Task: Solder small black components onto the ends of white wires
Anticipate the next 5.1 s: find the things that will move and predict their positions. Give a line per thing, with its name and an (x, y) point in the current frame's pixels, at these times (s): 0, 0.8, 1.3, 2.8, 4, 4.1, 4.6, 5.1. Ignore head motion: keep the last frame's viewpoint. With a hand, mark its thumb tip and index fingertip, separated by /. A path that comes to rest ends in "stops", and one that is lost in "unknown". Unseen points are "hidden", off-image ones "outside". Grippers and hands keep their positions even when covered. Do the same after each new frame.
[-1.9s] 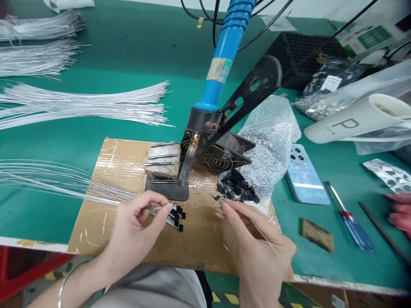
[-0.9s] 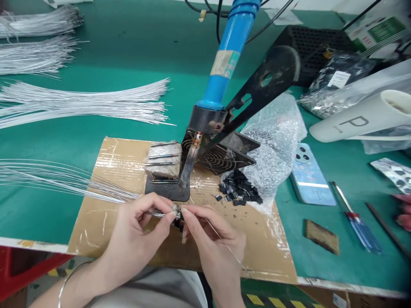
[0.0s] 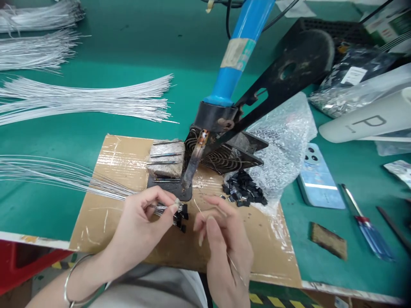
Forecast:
thin solder wire: (226, 254) (222, 234) (224, 233) (224, 233) (222, 236) (222, 237) stops
pair of white wires: (90, 188) (93, 181) stops
small black component: (180, 207) (183, 195) stops
left hand: (175, 204)/(175, 213) (175, 194)/(176, 201) stops
right hand: (212, 213)/(201, 207) (200, 205)/(203, 222) (199, 202)/(205, 217) (199, 203)/(203, 217) (195, 206)/(200, 218) (195, 205)/(200, 218) (197, 204)/(199, 219) (194, 206)/(198, 219)

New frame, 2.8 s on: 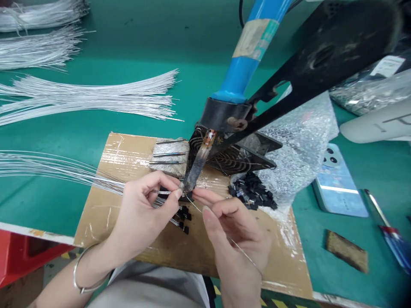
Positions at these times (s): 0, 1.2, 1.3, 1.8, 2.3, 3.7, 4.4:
thin solder wire: (229, 239) (226, 242) (226, 243) (226, 246) (223, 244) (220, 250) (218, 250)
right hand: (203, 205)/(207, 221) (199, 208)/(203, 222) (199, 207)/(203, 221) (201, 206)/(203, 222) (197, 208)/(201, 223) (195, 210)/(197, 221) (193, 210)/(196, 218)

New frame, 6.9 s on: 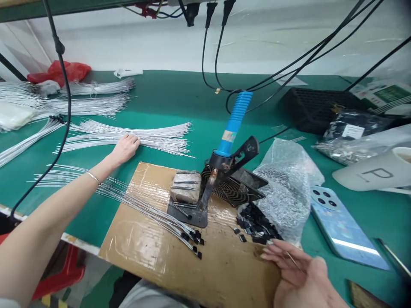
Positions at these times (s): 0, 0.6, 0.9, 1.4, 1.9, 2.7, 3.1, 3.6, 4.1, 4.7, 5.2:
thin solder wire: (292, 259) (284, 255) (283, 255) (281, 263) (277, 274) (237, 285) (219, 286) (235, 285) (221, 279) (238, 255) (228, 275)
pair of white wires: hidden hidden hidden (123, 139) (117, 178) (113, 200) (108, 207) (117, 212) (120, 211) (124, 206) (125, 207)
left hand: (144, 146)/(145, 139) (130, 142)/(130, 134) (141, 147)/(142, 139) (133, 142)/(133, 133) (111, 178)/(118, 179) (124, 208)/(134, 207) (180, 251)/(180, 268) (189, 246)/(188, 260) (184, 247)/(188, 254) (188, 235)/(186, 246) (189, 234)/(189, 247)
right hand: (312, 253)/(281, 248) (293, 247)/(274, 246) (290, 245)/(271, 243) unknown

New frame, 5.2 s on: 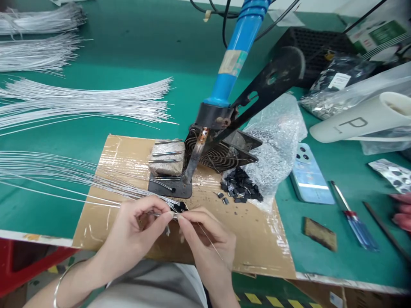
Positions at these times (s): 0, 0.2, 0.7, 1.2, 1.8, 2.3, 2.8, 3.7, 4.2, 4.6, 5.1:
thin solder wire: (212, 244) (211, 244) (211, 239) (212, 238) (215, 237) (213, 239) (214, 237) (218, 239) (214, 241) (213, 236) (214, 234)
pair of white wires: (83, 198) (84, 199) (84, 199) (84, 198) (83, 197) (83, 198) (83, 198) (84, 207) stops
right hand: (179, 217)/(175, 222) (180, 217)/(176, 222) (181, 216)/(175, 216) (182, 216)/(178, 222) (187, 218)/(175, 219) (185, 221)/(176, 220) (183, 217)/(175, 222) (188, 214)/(177, 212) (180, 214)/(177, 218) (183, 214)/(179, 220) (185, 215)/(181, 222)

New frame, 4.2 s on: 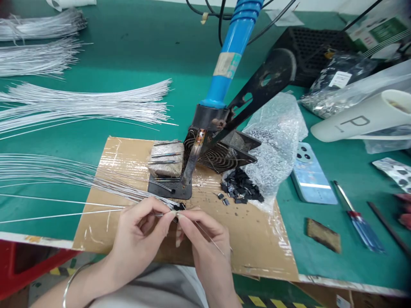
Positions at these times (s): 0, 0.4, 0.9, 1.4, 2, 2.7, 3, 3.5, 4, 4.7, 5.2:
thin solder wire: (213, 242) (212, 237) (214, 235) (214, 240) (259, 250) (225, 251) (219, 251) (218, 252) (234, 246) (227, 243) (222, 243)
pair of white wires: (83, 208) (84, 206) (84, 206) (85, 207) (85, 208) (87, 205) (87, 204) (85, 205) (86, 205) (88, 203) (89, 201)
small black component: (221, 197) (221, 197) (221, 197) (221, 197) (221, 196) (188, 213) (183, 214) (183, 213) (201, 214) (189, 211) (185, 212)
left hand: (170, 211)/(170, 226) (170, 213)/(171, 226) (169, 214)/(170, 226) (172, 211)/(172, 224) (171, 210)/(173, 215) (168, 209)/(172, 214) (169, 208)/(173, 215) (170, 209)/(174, 215) (170, 207)/(174, 210) (171, 205)/(173, 211) (171, 206)/(173, 213)
right hand: (179, 215)/(177, 219) (182, 215)/(178, 221) (184, 216)/(180, 223) (183, 216)/(178, 219) (227, 200)/(226, 200) (193, 222)/(189, 218) (188, 220)/(183, 216) (190, 222)/(185, 219) (202, 213)/(200, 214) (195, 215)/(191, 213) (190, 216)/(187, 215)

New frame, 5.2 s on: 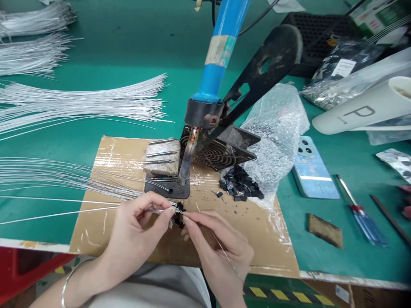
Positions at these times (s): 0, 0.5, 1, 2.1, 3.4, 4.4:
thin solder wire: (220, 245) (218, 240) (219, 244) (217, 237) (216, 227) (214, 228)
pair of white wires: (80, 206) (83, 204) (84, 202) (85, 187) (88, 184) (86, 183)
small black component: (180, 214) (181, 208) (180, 208) (177, 198) (180, 188) (181, 189)
left hand: (168, 207)/(170, 214) (172, 211)/(175, 222) (172, 210)/(176, 219) (172, 197)/(173, 204) (171, 188)/(175, 195) (170, 189)/(173, 195)
right hand: (187, 217)/(183, 217) (185, 208)/(183, 210) (185, 209)/(183, 211) (206, 205)/(203, 226) (194, 201)/(197, 214) (194, 198)/(195, 212)

